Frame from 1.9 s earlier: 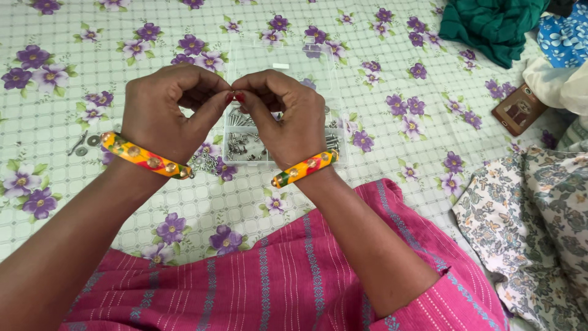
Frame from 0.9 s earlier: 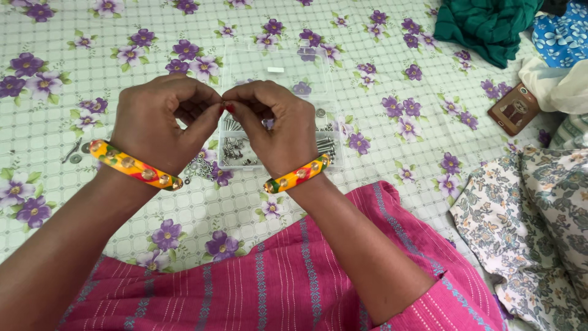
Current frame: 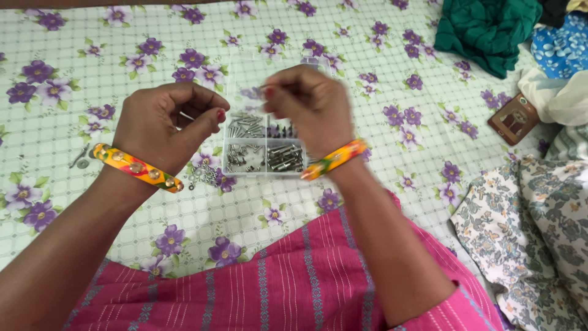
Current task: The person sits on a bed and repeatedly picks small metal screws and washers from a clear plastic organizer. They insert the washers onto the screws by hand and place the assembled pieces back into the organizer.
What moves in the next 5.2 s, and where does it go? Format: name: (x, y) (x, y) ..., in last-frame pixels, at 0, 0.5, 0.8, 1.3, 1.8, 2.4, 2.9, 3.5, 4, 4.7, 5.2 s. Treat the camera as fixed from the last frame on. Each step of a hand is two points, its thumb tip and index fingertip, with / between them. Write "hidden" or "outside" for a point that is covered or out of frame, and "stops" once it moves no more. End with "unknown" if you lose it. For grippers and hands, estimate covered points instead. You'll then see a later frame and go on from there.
small metal washer: hidden hidden hidden hidden hidden (237, 117) (235, 99) (235, 102) stops
left hand: (222, 115)/(223, 111) (214, 136)/(208, 134) (201, 146)/(196, 143) (195, 177)/(195, 169) (199, 174)/(196, 174) (234, 120)/(229, 105) (231, 102)/(232, 89) (228, 105)/(229, 104) (230, 109)/(226, 105) (226, 110)/(221, 106) (231, 108)/(228, 107)
right hand: (274, 93)/(271, 89) (341, 114)/(340, 113) (355, 94)/(347, 89) (327, 94)/(326, 92) (306, 101)/(305, 98) (248, 126)/(241, 109) (244, 105)/(245, 100) (244, 106)/(240, 99) (245, 113)/(244, 105) (242, 112)/(238, 105) (248, 110)/(244, 101)

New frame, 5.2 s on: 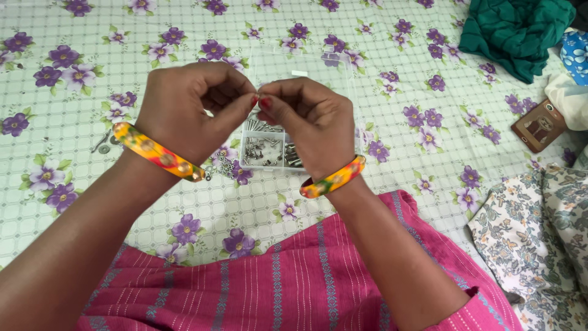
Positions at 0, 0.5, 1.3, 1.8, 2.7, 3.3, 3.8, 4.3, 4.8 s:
small metal washer: (257, 95) (310, 70) hidden hidden hidden hidden hidden hidden hidden
left hand: (253, 98)/(250, 97) (245, 98)/(241, 94) (213, 146)/(207, 145) (213, 163)/(213, 157) (223, 131)/(221, 125) (256, 106)/(249, 76) (254, 103)/(250, 102) (256, 108)/(253, 101) (257, 101)/(254, 96)
right hand: (269, 101)/(265, 92) (322, 75)/(317, 66) (379, 93)/(373, 88) (337, 102)/(338, 99) (322, 100)/(322, 94) (273, 108)/(270, 103) (270, 103)/(267, 96) (270, 107)/(269, 100) (270, 99)/(267, 89)

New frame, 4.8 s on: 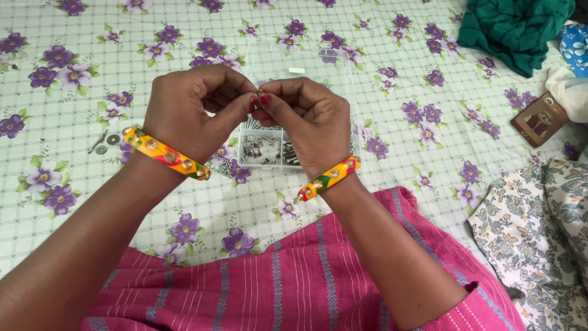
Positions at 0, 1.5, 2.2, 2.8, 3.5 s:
left hand: (252, 100)/(249, 95) (248, 100)/(243, 99) (248, 99)/(245, 99) (238, 109)/(233, 107) (217, 142)/(211, 142)
right hand: (265, 97)/(261, 88) (263, 98)/(259, 90) (263, 99)/(259, 92) (347, 99)/(347, 102) (363, 96)/(359, 95)

